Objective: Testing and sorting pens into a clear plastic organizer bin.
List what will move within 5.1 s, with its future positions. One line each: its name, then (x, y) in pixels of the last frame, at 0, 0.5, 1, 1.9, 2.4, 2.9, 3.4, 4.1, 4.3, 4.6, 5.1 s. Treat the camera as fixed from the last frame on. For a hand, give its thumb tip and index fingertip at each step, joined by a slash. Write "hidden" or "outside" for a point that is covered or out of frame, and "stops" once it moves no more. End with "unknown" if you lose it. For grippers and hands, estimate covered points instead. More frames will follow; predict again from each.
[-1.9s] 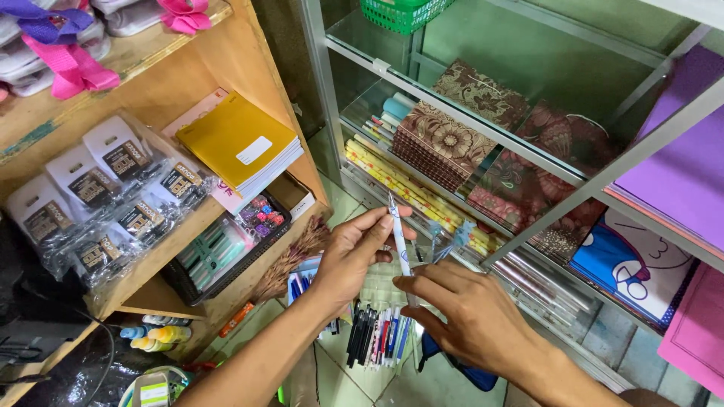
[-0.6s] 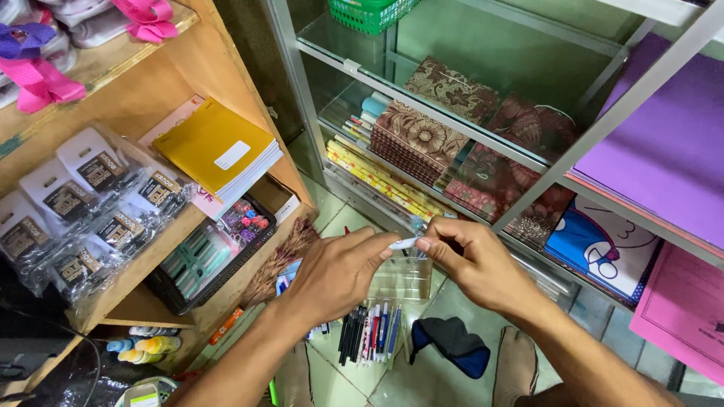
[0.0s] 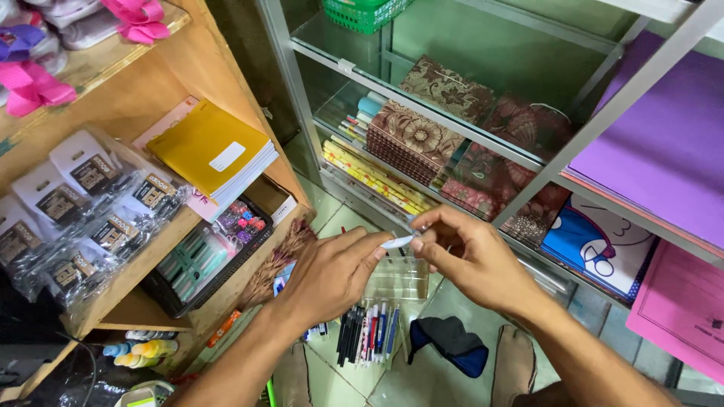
white patterned pen: (389, 245) (383, 252) (391, 251) (375, 262) (370, 266) (374, 262) (386, 263) (343, 222) (342, 221) (352, 223) (365, 226)
thin pen ink refill: hidden hidden hidden hidden (410, 257) (406, 257) (402, 261) (463, 200) (455, 200) (448, 207) (419, 230)
left hand: (383, 251)/(389, 238) (393, 257)/(392, 250) (390, 252)/(382, 263) (396, 260)/(363, 279) (389, 263)/(360, 277) (390, 255)/(365, 275) (389, 262)/(375, 275) (341, 229)/(348, 217) (350, 224)/(352, 208) (352, 228)/(357, 208) (359, 234)/(370, 212)
right hand: (419, 245)/(415, 239) (419, 257)/(413, 244) (424, 251)/(414, 239) (416, 263)/(413, 249) (433, 247)/(427, 244) (422, 245)/(431, 257) (407, 271)/(413, 263) (522, 214)/(513, 217) (516, 212)/(508, 215) (506, 217)/(495, 219) (474, 245)/(470, 247)

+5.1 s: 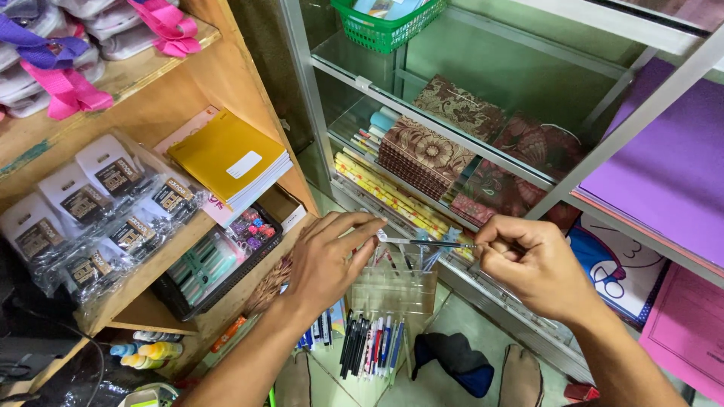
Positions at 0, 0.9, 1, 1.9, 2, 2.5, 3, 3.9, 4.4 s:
white patterned pen: (378, 236) (410, 261) (410, 261) (401, 256) (401, 255) (405, 262) (407, 262) (411, 265) (407, 256)
left hand: (372, 244)/(383, 222) (405, 270)/(417, 248) (405, 272)/(417, 249) (399, 264)/(407, 243) (400, 263)/(408, 242) (403, 273)/(409, 251) (401, 274)/(410, 255) (404, 277)/(415, 256) (402, 268)/(407, 249)
right hand: (484, 259)/(479, 260) (431, 266)/(432, 256) (426, 262)/(429, 248) (443, 251)/(434, 248) (439, 255)/(433, 247) (426, 267)/(421, 253) (425, 265)/(425, 255) (427, 262)/(438, 260) (429, 260)/(437, 264)

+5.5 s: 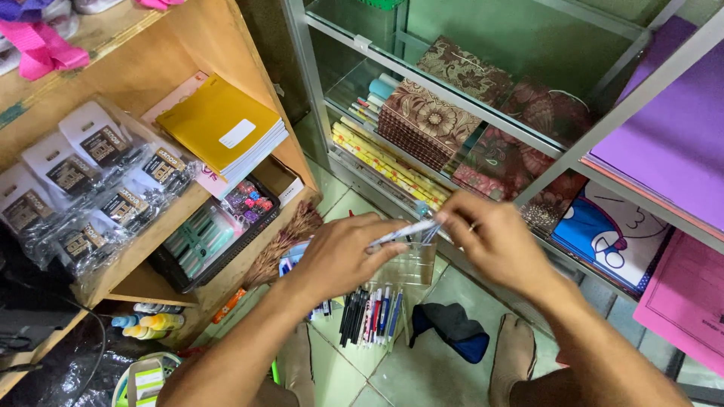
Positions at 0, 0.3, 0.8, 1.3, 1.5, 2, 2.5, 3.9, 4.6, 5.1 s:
white patterned pen: (405, 232) (429, 203) (444, 225) (437, 235) (429, 242) (444, 225) (448, 218) (406, 226) (377, 242) hidden
left hand: (401, 252)/(408, 229) (391, 228)/(399, 215) (418, 278)/(417, 251) (433, 298)/(417, 279) (442, 310)/(425, 287) (424, 278)/(422, 247) (420, 269)/(420, 245) (361, 250)/(362, 241) (321, 283)/(317, 278) (364, 298)/(362, 299)
right hand: (441, 223)/(442, 221) (472, 186)/(464, 185) (443, 214)/(439, 225) (426, 220)/(423, 232) (415, 228)/(420, 243) (437, 213)/(430, 220) (445, 208)/(439, 222) (419, 217)/(411, 210) (377, 256)/(375, 242) (405, 310)/(407, 307)

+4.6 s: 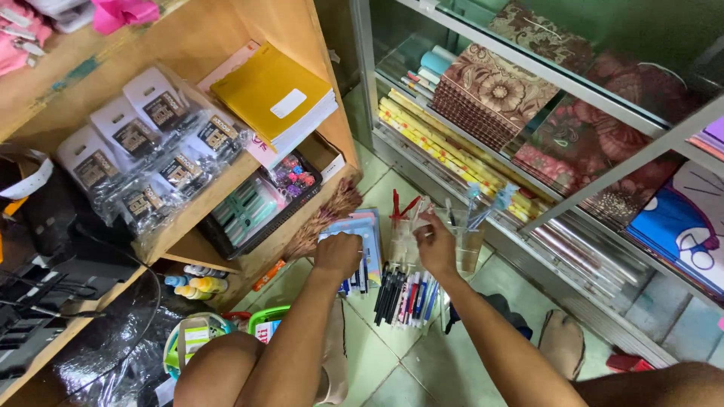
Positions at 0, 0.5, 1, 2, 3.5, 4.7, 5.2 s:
red and white pen: (412, 298) (412, 298) (407, 287) (466, 211) (459, 220) (449, 230) (453, 228)
left hand: (358, 257)/(354, 252) (401, 277)/(398, 278) (410, 290)/(401, 286) (445, 222)/(445, 192) (471, 229)/(439, 219) (466, 247)/(439, 221) (446, 235)/(435, 221)
right hand: (418, 234)/(417, 219) (442, 293)/(443, 290) (438, 306)/(440, 303) (481, 189)/(481, 212) (483, 235)/(476, 231) (489, 239)/(484, 228) (486, 242)/(478, 227)

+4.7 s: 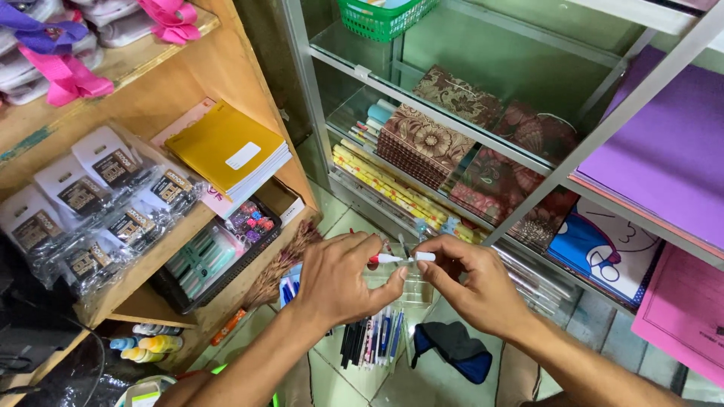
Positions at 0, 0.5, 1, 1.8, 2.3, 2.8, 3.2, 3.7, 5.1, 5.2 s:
red and white pen: (379, 259) (381, 257) (398, 266) (401, 245) (402, 245) (404, 246) (408, 250) (400, 258) stops
left hand: (402, 272)/(379, 251) (385, 264)/(375, 251) (400, 276)/(392, 261) (381, 257)/(383, 240) (386, 261)/(386, 235) (381, 247)/(383, 238) (393, 268)/(392, 250) (389, 271)/(392, 248) (388, 266)/(388, 260) (389, 266)/(388, 255)
right hand: (422, 264)/(419, 255) (419, 267)/(413, 254) (415, 275)/(411, 267) (442, 227)/(435, 261) (445, 230)/(434, 259) (436, 239)/(433, 256) (437, 241)/(428, 235) (424, 261)/(418, 248) (430, 262)/(423, 252) (430, 262)/(424, 255)

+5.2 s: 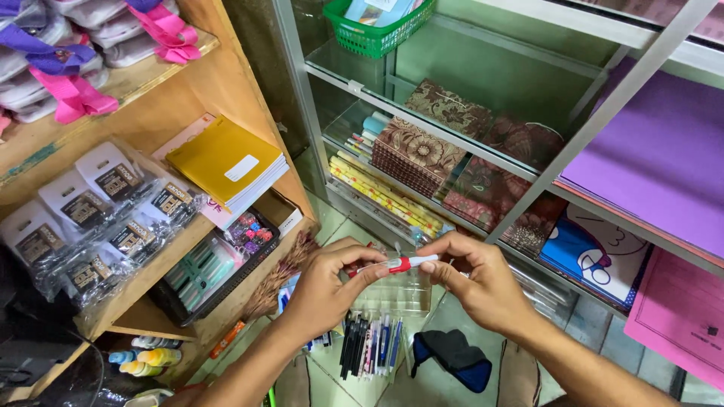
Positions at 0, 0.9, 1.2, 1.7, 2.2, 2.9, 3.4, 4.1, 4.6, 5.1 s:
red and white pen: (395, 266) (388, 254) (386, 257) (379, 257) (375, 255) (370, 259) (376, 242) (395, 267) hidden hidden
left hand: (383, 271)/(382, 261) (381, 270)/(380, 248) (378, 269)/(379, 248) (374, 268)/(372, 249) (364, 267)/(363, 241) (372, 269)/(363, 240) (377, 256)/(365, 236) (347, 301)/(337, 299) (368, 328)/(363, 328) (369, 335)/(369, 335)
right hand: (422, 267)/(417, 261) (425, 261)/(418, 246) (425, 257)/(422, 255) (418, 255)/(418, 255) (408, 247)/(408, 241) (407, 248)/(406, 237) (396, 241)/(396, 233) (391, 276)/(393, 265) (400, 332)/(403, 330) (377, 329)/(389, 334)

